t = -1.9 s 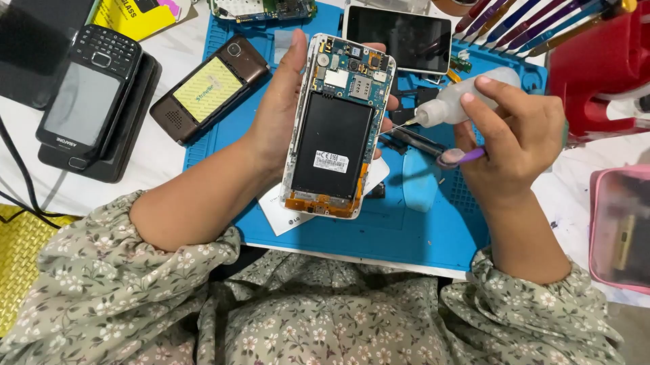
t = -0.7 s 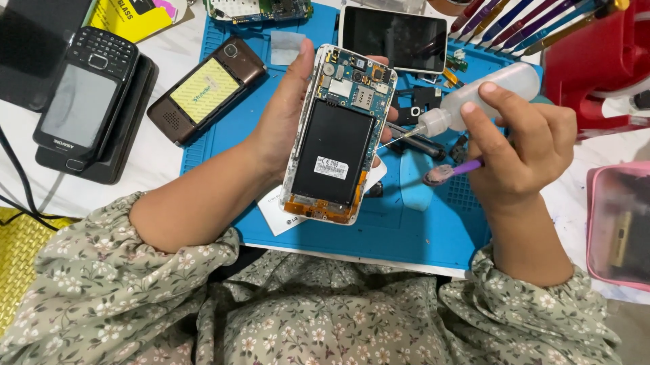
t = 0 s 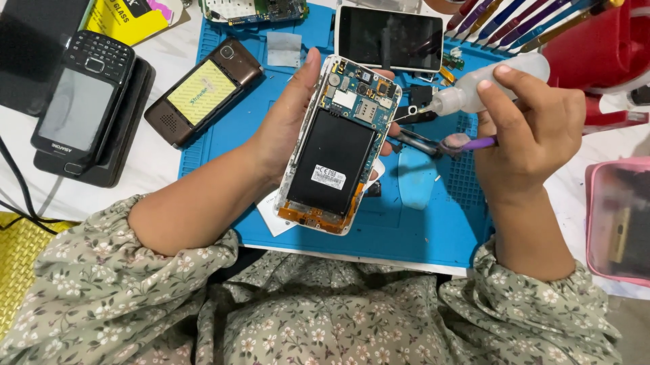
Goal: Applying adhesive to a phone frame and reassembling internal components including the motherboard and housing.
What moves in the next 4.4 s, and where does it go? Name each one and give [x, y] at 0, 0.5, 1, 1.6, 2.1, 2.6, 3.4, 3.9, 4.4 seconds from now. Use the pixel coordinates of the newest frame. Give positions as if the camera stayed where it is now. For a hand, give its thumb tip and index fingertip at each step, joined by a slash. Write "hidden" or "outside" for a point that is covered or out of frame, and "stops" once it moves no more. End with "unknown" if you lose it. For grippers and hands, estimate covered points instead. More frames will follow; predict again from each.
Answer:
opened white smartphone with exposed motherboard: [340, 145] [344, 147] [346, 146] [341, 141] [337, 138] [332, 135] [323, 121] [330, 132] [331, 135]
translucent needle-tip squeeze bottle: [494, 84] [522, 63] [512, 57] stops
purple and green toothbrush: [490, 142] [528, 75] [515, 63] [495, 109] [416, 144] [413, 143] [394, 172] [409, 151] [401, 156]
left hand: [313, 49]/[393, 81] [314, 52]/[395, 81] [319, 52]/[397, 80] [315, 51]/[391, 74] [311, 55]/[378, 72] [310, 50]/[378, 72] [290, 37]/[358, 47] [308, 49]/[369, 60] [312, 49]/[377, 65]
right hand: [490, 89]/[485, 88] [507, 72]/[554, 49] [501, 73]/[552, 46] [489, 118]/[487, 81] [426, 145]/[404, 130] [418, 151]/[398, 134] [401, 177]/[377, 165] [414, 158]/[395, 136] [408, 168]/[386, 152]

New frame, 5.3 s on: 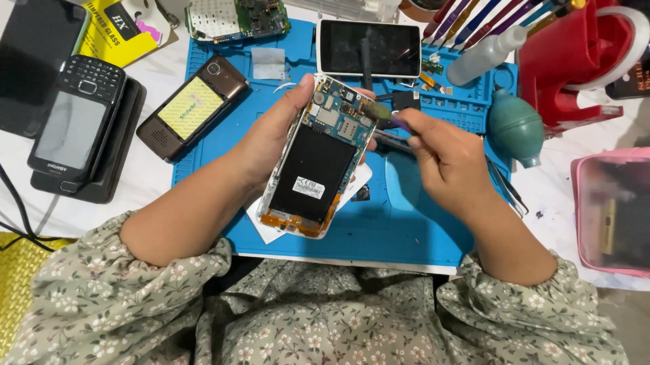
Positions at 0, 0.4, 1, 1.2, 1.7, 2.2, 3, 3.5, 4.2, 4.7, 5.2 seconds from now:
opened white smartphone with exposed motherboard: [319, 156] [321, 161] [319, 160] [320, 159] [322, 159] [324, 159] [329, 171] [332, 174] [325, 156] [316, 146] [320, 151]
purple and green toothbrush: [412, 129] [419, 126] [412, 127] [398, 144] [401, 142] [402, 141] [391, 148] [401, 133] [388, 152] [393, 142] [414, 119]
left hand: [311, 74]/[373, 97] [314, 79]/[371, 103] [318, 82]/[371, 110] [318, 82]/[372, 104] [316, 80]/[370, 104] [319, 82]/[375, 100] [333, 95]/[379, 118] [333, 104]/[378, 146] [295, 78]/[368, 96] [288, 63]/[356, 77] [289, 62]/[369, 79]
right hand: [416, 138]/[401, 116] [421, 134]/[406, 112] [414, 136]/[401, 114] [399, 150]/[384, 129] [402, 147]/[387, 134] [400, 147]/[383, 137] [389, 154]/[379, 137] [400, 138]/[388, 129] [383, 152]/[376, 139] [397, 145]/[382, 134] [410, 130]/[400, 117]

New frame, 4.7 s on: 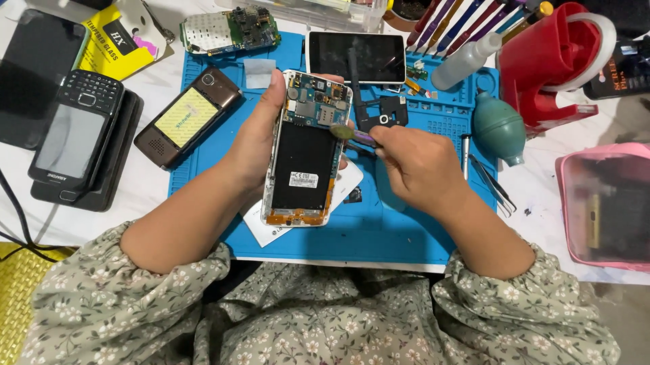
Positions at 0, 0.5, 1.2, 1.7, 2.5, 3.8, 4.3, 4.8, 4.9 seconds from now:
opened white smartphone with exposed motherboard: [307, 149] [310, 153] [309, 149] [304, 145] [306, 142] [279, 120] [242, 100] stops
purple and green toothbrush: [382, 145] [401, 123] [390, 147] [379, 158] [388, 147] [374, 174] [351, 179] [351, 177] [344, 189]
left hand: [278, 71]/[344, 84] [278, 70]/[355, 85] [280, 73]/[350, 83] [273, 66]/[344, 77] [269, 65]/[341, 72] [226, 50]/[292, 37] [159, 85]/[203, 26] [157, 105]/[181, 33] [157, 100]/[187, 31]
right hand: [385, 147]/[371, 138] [398, 133]/[388, 121] [389, 151]/[376, 137] [380, 162]/[364, 154] [387, 151]/[375, 142] [374, 177]/[363, 173] [345, 189]/[342, 181] [347, 186]/[342, 180] [342, 195]/[336, 190]

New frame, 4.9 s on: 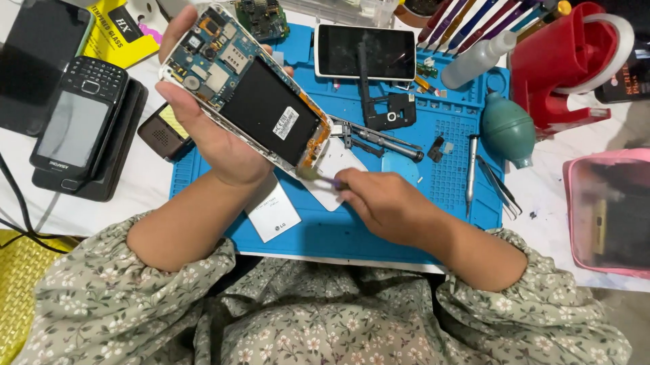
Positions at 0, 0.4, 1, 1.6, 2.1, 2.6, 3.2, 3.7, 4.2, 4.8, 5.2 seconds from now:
opened white smartphone with exposed motherboard: [247, 91] [278, 104] [319, 149] [334, 166] [327, 153] [325, 143] [359, 158] [359, 159] [356, 162] [362, 158] [363, 155]
purple and green toothbrush: [348, 187] [373, 177] [400, 147] [429, 113] [453, 149] stops
teal rubber air blower bulb: [508, 129] [508, 129] [508, 129] [508, 129] [511, 126] outside [513, 65] [526, 112] [486, 102] [485, 95] [506, 68]
left hand: [163, 90]/[195, 19] [205, 55]/[264, 9] [297, 72]/[364, 73] [335, 102]/[383, 101] [315, 81]/[368, 82] [306, 52]/[365, 64] [338, 72]/[404, 82] [339, 71]/[404, 79] [336, 77]/[401, 93] [326, 65]/[408, 73] [328, 67]/[395, 75]
right hand: [346, 192]/[340, 186] [369, 182]/[359, 175] [396, 152]/[390, 149] [421, 119]/[419, 117] [487, 148]/[533, 113] outside [432, 72]/[514, 22] [434, 133]/[538, 49] [401, 163]/[508, 37] [421, 103]/[505, 49] [440, 89]/[514, 21]

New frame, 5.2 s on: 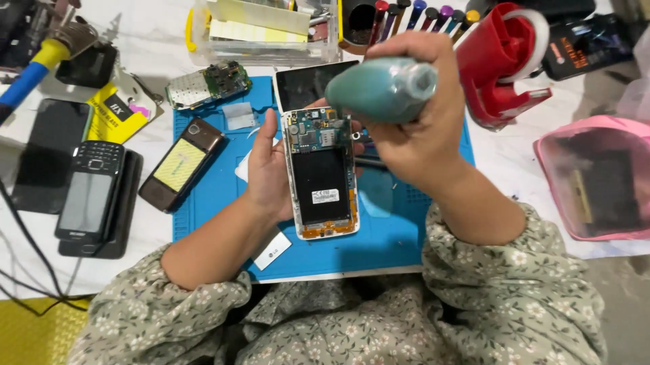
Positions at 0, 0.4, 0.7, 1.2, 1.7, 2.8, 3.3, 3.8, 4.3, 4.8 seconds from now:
teal rubber air blower bulb: [380, 90] [393, 88] [376, 93] [403, 82] [420, 77] [402, 47] [379, 53] [362, 62] [370, 68] [366, 81]
right hand: [354, 111]/[383, 52] [353, 114]/[395, 46] [342, 116]/[377, 55] [364, 110]/[399, 43] [379, 122]/[415, 31] [370, 63]/[407, 13] [357, 78]/[379, 14] [344, 109]/[363, 23] [341, 105]/[369, 32] [340, 99]/[372, 54]

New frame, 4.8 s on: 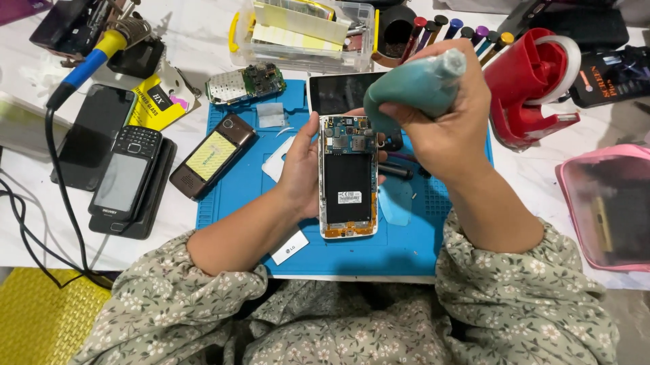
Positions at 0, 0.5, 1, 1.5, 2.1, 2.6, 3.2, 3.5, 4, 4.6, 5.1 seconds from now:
opened white smartphone with exposed motherboard: [348, 177] [349, 178] [353, 184] [355, 184] [358, 188] [354, 183] [345, 171] [342, 167] [320, 143] [313, 136] [306, 131]
teal rubber air blower bulb: [414, 87] [420, 82] [388, 109] [410, 99] [419, 84] [396, 113] [416, 89] [406, 88] [395, 105] [376, 108] [384, 120]
left hand: [317, 111]/[370, 113] [320, 112]/[369, 115] [326, 120]/[374, 140] [322, 117]/[382, 136] [327, 121]/[390, 133] [320, 117]/[382, 136] [303, 108]/[369, 123] [299, 105]/[362, 118] [266, 94]/[334, 89] [256, 88]/[331, 85] [244, 89]/[318, 81]
right hand: [380, 105]/[417, 65] [383, 102]/[421, 51] [360, 147]/[384, 78] [372, 121]/[416, 74] [390, 112]/[425, 49] [364, 156]/[398, 80] [383, 104]/[422, 61] [375, 113]/[409, 62] [369, 125]/[400, 79] [356, 140]/[376, 77] [361, 141]/[388, 94]

